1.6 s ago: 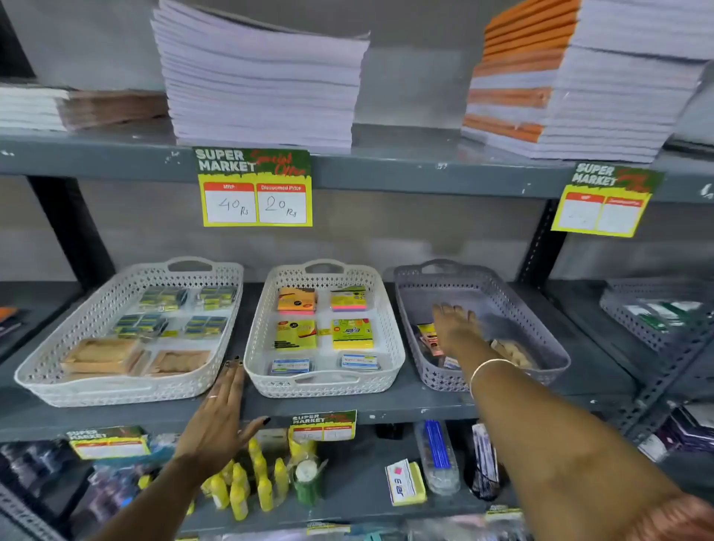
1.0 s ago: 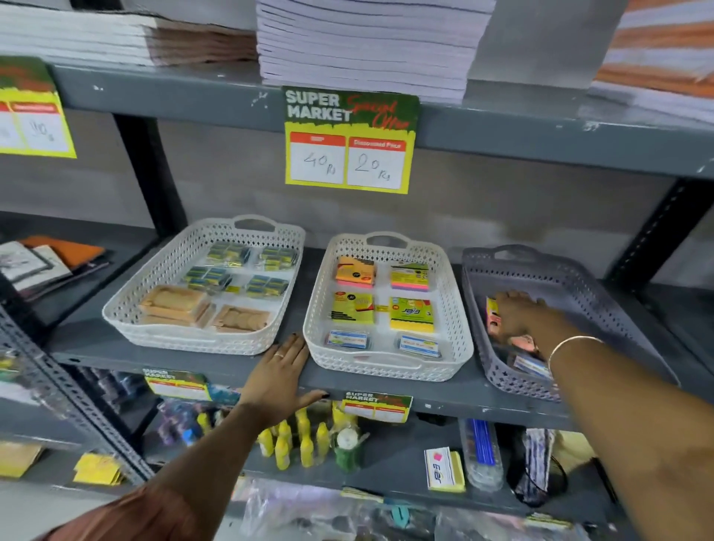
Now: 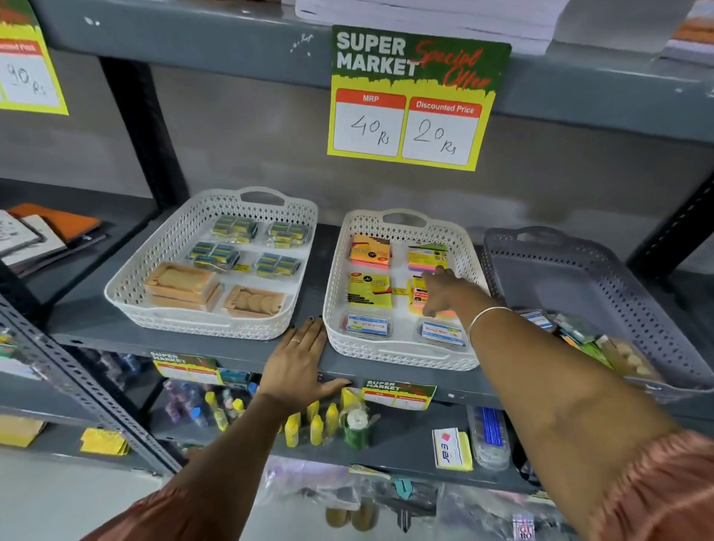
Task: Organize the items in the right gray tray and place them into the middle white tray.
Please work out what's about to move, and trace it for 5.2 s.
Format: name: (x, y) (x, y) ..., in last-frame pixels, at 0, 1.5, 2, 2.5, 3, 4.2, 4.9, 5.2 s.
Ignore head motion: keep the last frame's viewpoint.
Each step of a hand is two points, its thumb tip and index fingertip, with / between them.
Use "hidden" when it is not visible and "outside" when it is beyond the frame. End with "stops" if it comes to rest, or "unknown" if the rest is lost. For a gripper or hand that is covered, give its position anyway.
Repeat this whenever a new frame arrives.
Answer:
clear box of clips with blue label: (538, 321) (526, 319) (521, 322) (509, 253) (429, 317) (442, 326) stops
clear box of pins with blue label: (559, 357) (559, 357) (559, 357) (559, 357) (559, 357) (525, 306) (359, 312) (359, 312)
right hand: (433, 313)/(427, 274) (545, 322)/(526, 298) (531, 330)/(522, 317) (489, 265)/(495, 262) (418, 326)/(429, 319) (524, 314)/(526, 310) (359, 326)/(363, 306) (351, 319)/(359, 287)

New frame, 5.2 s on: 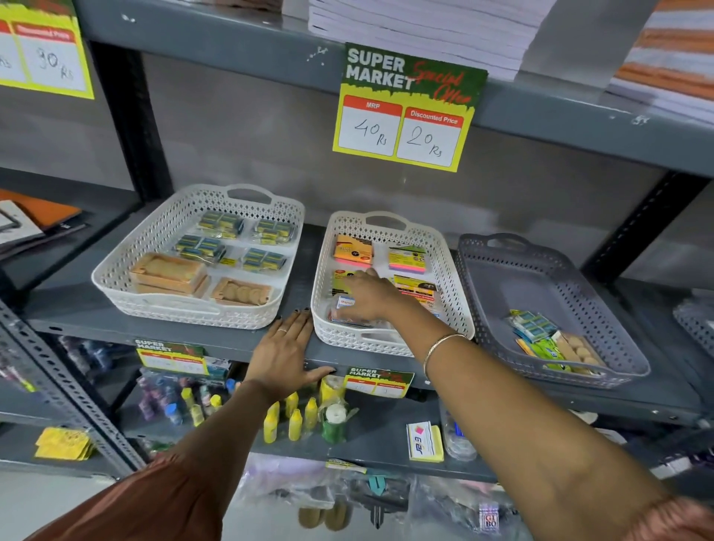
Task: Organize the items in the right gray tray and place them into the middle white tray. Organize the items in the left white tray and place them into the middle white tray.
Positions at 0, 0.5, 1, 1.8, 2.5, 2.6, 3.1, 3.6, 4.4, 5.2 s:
clear pack of green and blue clips: (533, 325) (533, 325) (533, 325) (517, 315) (500, 300) (498, 280) (301, 207) (237, 256) (261, 258) (261, 258)
green sticky note pack: (543, 351) (543, 351) (543, 351) (543, 351) (543, 351) (543, 351) hidden hidden hidden (526, 344)
left hand: (332, 366)/(303, 330) (337, 358)/(305, 329) (338, 359)/(305, 326) (336, 361)/(303, 328) (336, 358)/(304, 326) (337, 360)/(306, 326) (219, 311)/(181, 269) (207, 316)/(170, 275) (244, 333)/(207, 273) (327, 367)/(292, 338)
right hand: (336, 311)/(344, 282) (515, 302)/(521, 287) (525, 331)/(518, 310) (517, 326)/(508, 306) (495, 312)/(508, 289) (484, 298)/(505, 277) (295, 227)/(312, 202) (241, 269)/(256, 243) (379, 235)/(389, 216) (514, 348)/(529, 344)

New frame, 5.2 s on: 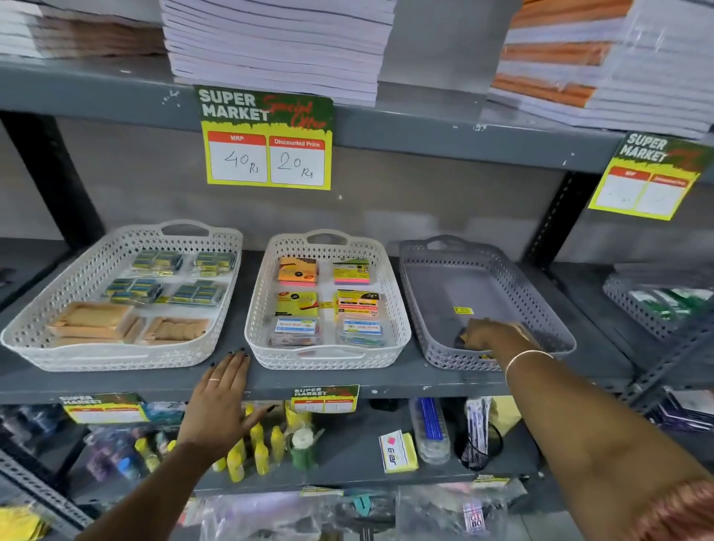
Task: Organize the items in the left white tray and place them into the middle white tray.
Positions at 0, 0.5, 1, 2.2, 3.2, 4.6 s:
green sticky note pack: (464, 339) (465, 342) (477, 345) (286, 302) (302, 301) (302, 301)
wooden box of round pieces: (525, 334) (525, 334) (525, 334) (525, 334) (531, 329) (148, 304)
left hand: (269, 393)/(236, 369) (269, 396)/(236, 372) (270, 394)/(236, 374) (272, 402)/(242, 366) (270, 391)/(237, 371) (114, 376)/(69, 325)
right hand: (458, 344)/(473, 338) (463, 342)/(481, 332) (444, 328)/(471, 324) (284, 321)/(288, 293) (495, 331)/(517, 321) (155, 317)/(166, 305)

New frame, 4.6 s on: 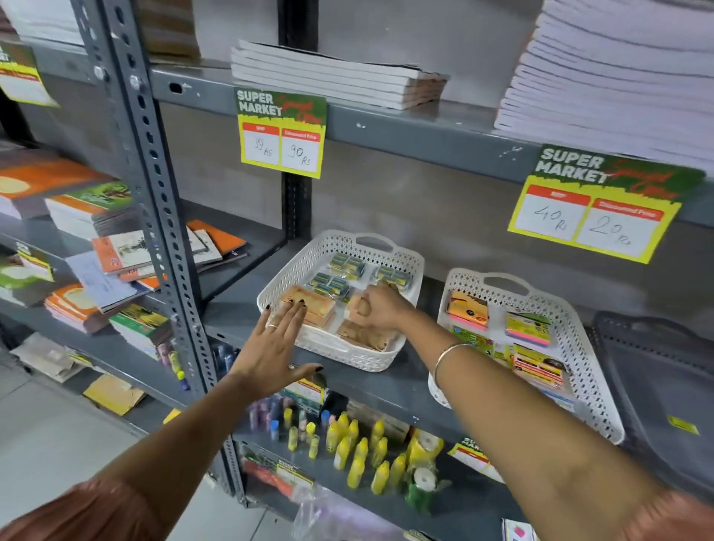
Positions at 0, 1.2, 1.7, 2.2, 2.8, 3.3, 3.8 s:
clear box of clips with blue label: (561, 402) (561, 402) (561, 402) (561, 402) (561, 402) (538, 398) (539, 406)
clear box of pins with blue label: (475, 374) (475, 374) (475, 374) (475, 374) (475, 374) (477, 376) (458, 378)
wooden box of round pieces: (358, 307) (350, 321) (365, 325) stops
left hand: (322, 360)/(299, 305) (308, 323)/(325, 290) unknown
right hand: (354, 318)/(367, 311) (344, 338)/(348, 306) (379, 314)/(379, 295) (402, 284)/(412, 259) (547, 418)/(527, 379) (547, 418)/(524, 376) (526, 387)/(523, 344)

